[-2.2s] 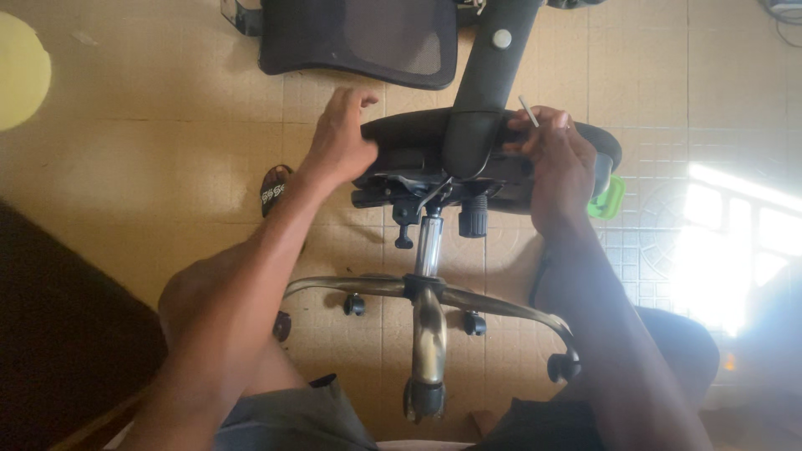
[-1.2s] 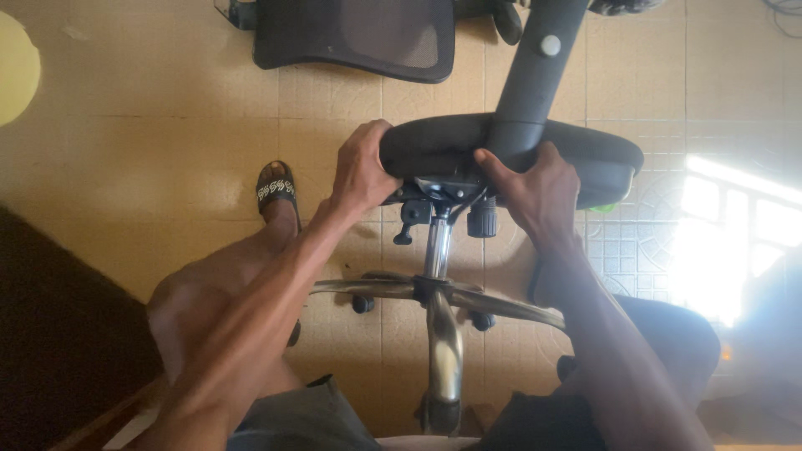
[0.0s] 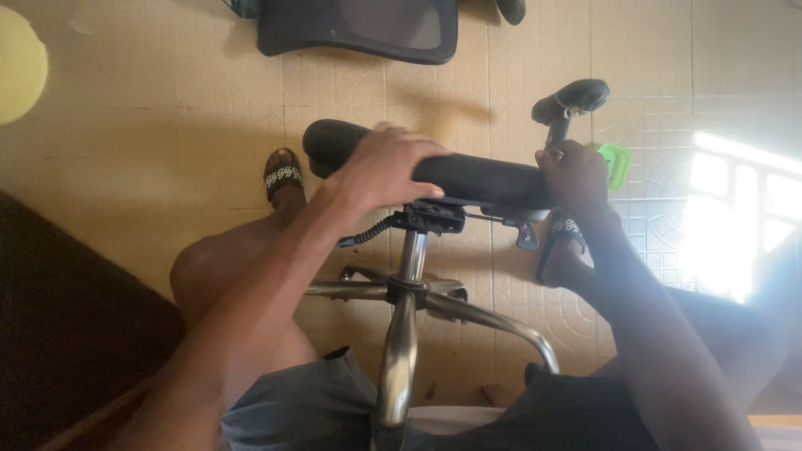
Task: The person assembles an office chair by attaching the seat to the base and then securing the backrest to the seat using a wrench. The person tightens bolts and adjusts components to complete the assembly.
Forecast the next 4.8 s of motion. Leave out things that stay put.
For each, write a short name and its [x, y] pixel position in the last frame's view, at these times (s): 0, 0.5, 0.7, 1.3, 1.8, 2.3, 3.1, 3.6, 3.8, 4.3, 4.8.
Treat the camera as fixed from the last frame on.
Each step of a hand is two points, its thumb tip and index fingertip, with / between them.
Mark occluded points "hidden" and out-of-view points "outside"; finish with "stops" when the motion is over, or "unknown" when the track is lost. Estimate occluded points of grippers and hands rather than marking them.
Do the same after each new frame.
black chair seat with wheeled metal base: [432, 203] [427, 186] [430, 186] [430, 185] [428, 190] [430, 193] [439, 182] [445, 138] [430, 123] [426, 135] [426, 135]
left hand: [436, 202]/[444, 156] [417, 184]/[412, 126] [420, 179]/[407, 124] [420, 181]/[400, 125] [415, 168]/[399, 135] [384, 132]/[380, 131] [392, 132]/[386, 135] [415, 112]/[403, 103] [402, 93]/[390, 85] [375, 44]/[375, 56] [366, 1]/[368, 22]
right hand: [545, 153]/[552, 151] [537, 137]/[539, 134] [539, 125]/[542, 124] [539, 124]/[544, 123] [516, 126]/[523, 128] [516, 129]/[517, 130] [514, 127]/[516, 134] [477, 93]/[491, 107] [459, 93]/[470, 105] [492, 57]/[490, 68] outside/[530, 33]

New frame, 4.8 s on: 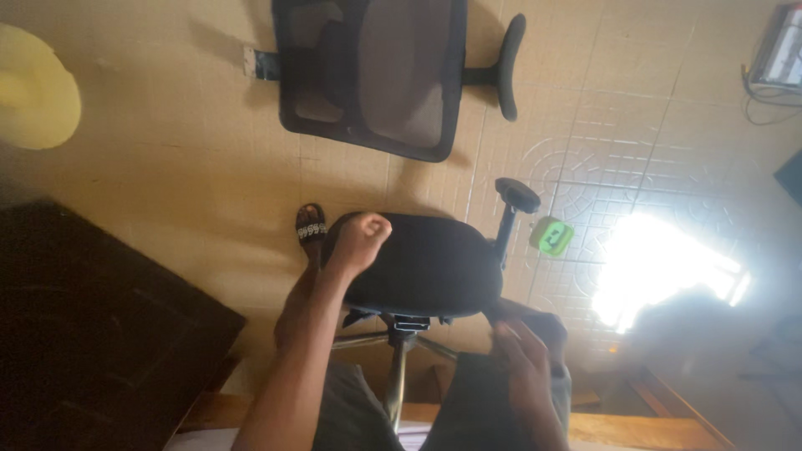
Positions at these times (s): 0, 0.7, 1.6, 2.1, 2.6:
mesh chair backrest with headrest: [371, 69] [371, 69] [409, 109] [409, 112] [471, 142]
left hand: [387, 227]/[387, 228] [371, 165]/[360, 153] [387, 132]/[403, 112] [398, 151]/[396, 132] [420, 177]/[407, 163]
right hand: [501, 323]/[491, 334] [463, 175]/[467, 175] [463, 149]/[468, 156] [456, 151]/[459, 156] [520, 192]/[493, 196]

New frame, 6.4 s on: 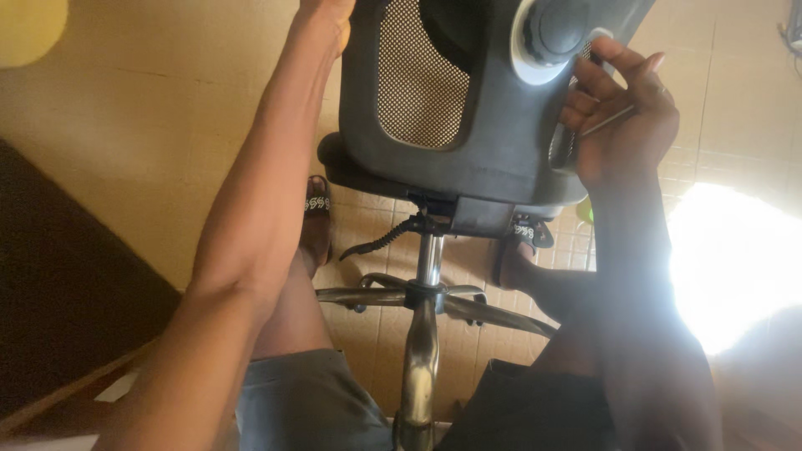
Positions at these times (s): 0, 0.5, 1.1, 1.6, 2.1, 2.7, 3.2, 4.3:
black chair seat with wheeled metal base: [436, 215] [436, 215] [436, 215] [436, 215] [436, 215] [436, 215] [448, 190] [443, 185]
mesh chair backrest with headrest: [489, 69] [490, 69] [475, 72] [473, 68] [469, 77] [483, 93] [478, 80] [472, 68]
small silver Allen wrench: [608, 120] [604, 119] [573, 120] [572, 83] [575, 81] [534, 109] [530, 105] [541, 164]
right hand: [668, 55]/[603, 46] [656, 58]/[599, 64] [613, 65]/[571, 80] [572, 66]/[541, 86] [570, 68]/[537, 90] [538, 94]/[531, 103] [532, 89]/[528, 87] [541, 138]/[545, 107]

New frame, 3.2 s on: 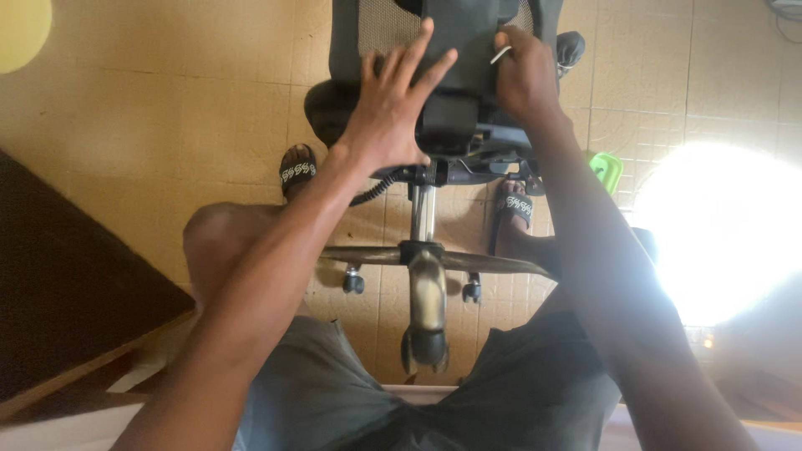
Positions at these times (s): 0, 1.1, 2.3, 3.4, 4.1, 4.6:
mesh chair backrest with headrest: [449, 31] [442, 19] stops
small silver Allen wrench: [501, 54] [518, 108] [474, 123] [479, 124] [489, 112] [486, 115]
left hand: [425, 167]/[452, 55] [423, 138]/[418, 107] [422, 139]/[422, 109] [428, 151]/[429, 109] [422, 94]/[427, 108] [422, 109]/[423, 124]
right hand: [501, 35]/[498, 38] [514, 80]/[516, 51] [467, 111]/[451, 121] [460, 124]/[457, 124] [465, 111]/[463, 109] [461, 126]/[464, 120]

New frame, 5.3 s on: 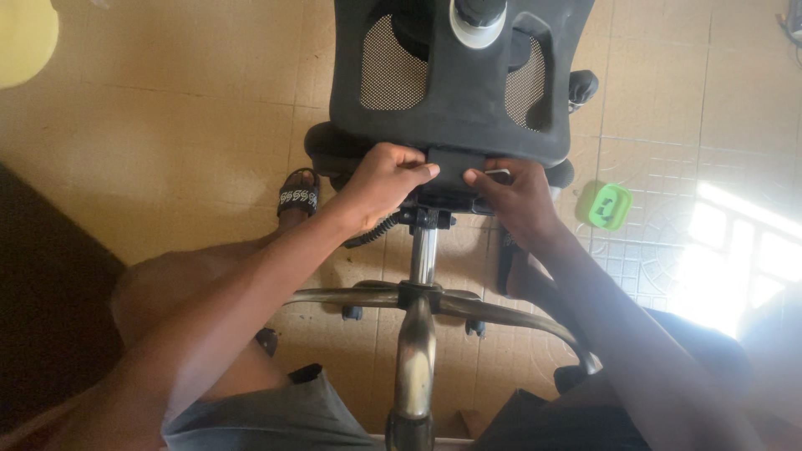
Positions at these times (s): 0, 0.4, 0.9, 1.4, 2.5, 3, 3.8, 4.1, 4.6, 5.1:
black chair seat with wheeled metal base: [432, 213] [445, 210] [443, 203] [444, 206] [444, 192] [461, 216] [453, 218] [464, 220] [458, 219] [448, 217]
mesh chair backrest with headrest: [459, 60] [464, 64] [460, 60] [465, 57] [462, 37] [449, 41] [451, 49] [463, 43] [452, 46] [440, 43]
small silver Allen wrench: [496, 172] [508, 158] [507, 169] hidden hidden hidden hidden hidden hidden hidden
left hand: [437, 170]/[438, 179] [446, 209]/[448, 153] [444, 179]/[441, 148] [442, 179]/[438, 152] [445, 155]/[433, 125] [412, 134]/[408, 138] [439, 153]/[429, 126] [434, 185]/[426, 161] [438, 129]/[420, 142] [433, 112]/[431, 117]
right hand: [468, 174]/[470, 181] [480, 156]/[479, 163] [486, 169]/[487, 159] [469, 180]/[484, 169] [427, 266]/[421, 245] [446, 275]/[450, 284] [472, 277]/[464, 290] [501, 277]/[486, 284] [482, 285]/[470, 274] [470, 297]/[454, 289]

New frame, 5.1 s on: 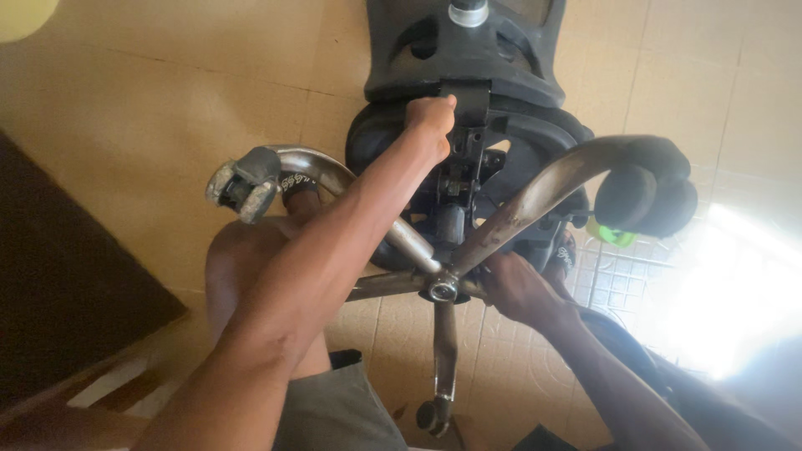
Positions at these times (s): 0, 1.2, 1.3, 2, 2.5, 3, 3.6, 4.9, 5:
black chair seat with wheeled metal base: [464, 194] [461, 212] [463, 213] [457, 195] [460, 199] [435, 187] stops
left hand: [454, 97]/[450, 103] [464, 111]/[456, 120] [485, 114]/[472, 116] [406, 130]/[408, 115] [430, 137]/[430, 126] [326, 45]/[327, 53] [615, 211]/[612, 200] [596, 221]/[592, 219] [596, 221]/[591, 220]
right hand: [480, 271]/[464, 264] [470, 289]/[451, 273] [474, 290]/[454, 277] [461, 267]/[456, 258] [569, 213]/[556, 209] [617, 245]/[607, 247] [654, 214]/[653, 218] [620, 227]/[621, 239] [610, 227]/[622, 239]

